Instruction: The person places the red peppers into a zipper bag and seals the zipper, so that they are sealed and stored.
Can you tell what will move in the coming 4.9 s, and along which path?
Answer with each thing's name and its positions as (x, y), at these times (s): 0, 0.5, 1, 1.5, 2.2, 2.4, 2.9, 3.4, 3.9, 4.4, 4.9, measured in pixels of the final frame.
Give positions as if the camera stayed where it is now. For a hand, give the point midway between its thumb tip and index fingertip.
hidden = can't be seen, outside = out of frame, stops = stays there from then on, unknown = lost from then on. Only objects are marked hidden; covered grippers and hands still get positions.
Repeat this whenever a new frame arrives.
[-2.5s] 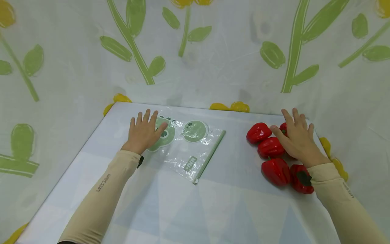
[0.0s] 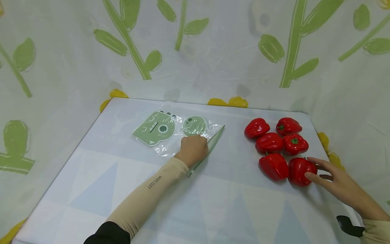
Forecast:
red bell pepper: (302, 171) (301, 171) (317, 158) (296, 138) (254, 132) (243, 132) (220, 132) (219, 135) (217, 138) stops
left hand: (202, 147) (199, 140) (199, 137) (199, 135) (200, 135) (201, 135) (206, 134) (206, 132) (206, 130) (207, 128) (209, 127)
right hand: (306, 166) (306, 164) (323, 154) (306, 138) (262, 130) (249, 130) (224, 131) (222, 133) (219, 136) (219, 138) (215, 137)

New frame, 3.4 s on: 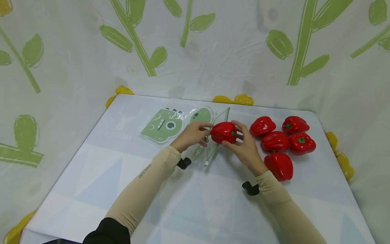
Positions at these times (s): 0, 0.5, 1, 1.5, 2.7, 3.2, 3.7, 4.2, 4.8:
red bell pepper: (224, 133) (222, 136) (221, 137) (218, 136) (200, 139) stops
right hand: (227, 131) (224, 134) (224, 136) (220, 135) (209, 135) (219, 135) (248, 136) (275, 147) (284, 162)

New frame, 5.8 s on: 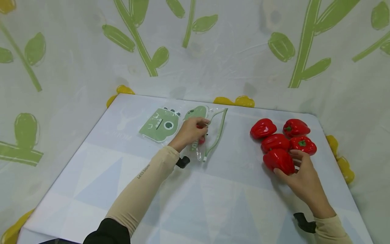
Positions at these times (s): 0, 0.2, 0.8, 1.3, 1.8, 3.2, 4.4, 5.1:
red bell pepper: (278, 161) (278, 158) (270, 151) (256, 146) (243, 138) (217, 133) (213, 134) (202, 136)
right hand: (283, 163) (283, 160) (275, 150) (262, 145) (247, 136) (220, 130) (220, 133) (207, 135)

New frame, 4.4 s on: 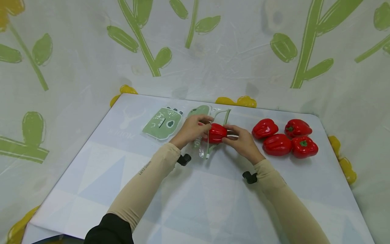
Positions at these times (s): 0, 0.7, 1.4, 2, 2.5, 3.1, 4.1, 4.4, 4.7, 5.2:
red bell pepper: (215, 134) (204, 135) (198, 138) stops
right hand: (222, 133) (209, 134) (206, 137) (216, 136) (233, 130) (271, 131) (304, 139) (304, 144) (304, 145) (308, 146)

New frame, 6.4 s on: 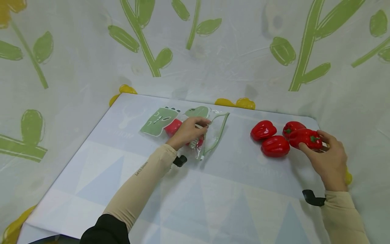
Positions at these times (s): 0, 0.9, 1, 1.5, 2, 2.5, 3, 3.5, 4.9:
red bell pepper: (305, 139) (289, 129) (284, 129) (266, 130) (249, 133) (231, 138) (222, 138) (216, 140) (201, 141)
right hand: (312, 138) (295, 127) (291, 127) (271, 128) (253, 132) (237, 136) (227, 136) (219, 138) (206, 138)

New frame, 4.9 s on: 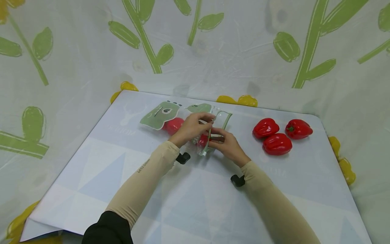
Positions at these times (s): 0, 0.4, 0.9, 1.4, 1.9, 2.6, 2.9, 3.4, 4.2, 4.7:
right hand: (207, 136) (204, 136) (207, 137) (214, 136) (228, 134) (269, 132) (283, 134) (284, 141) (282, 143) (282, 147)

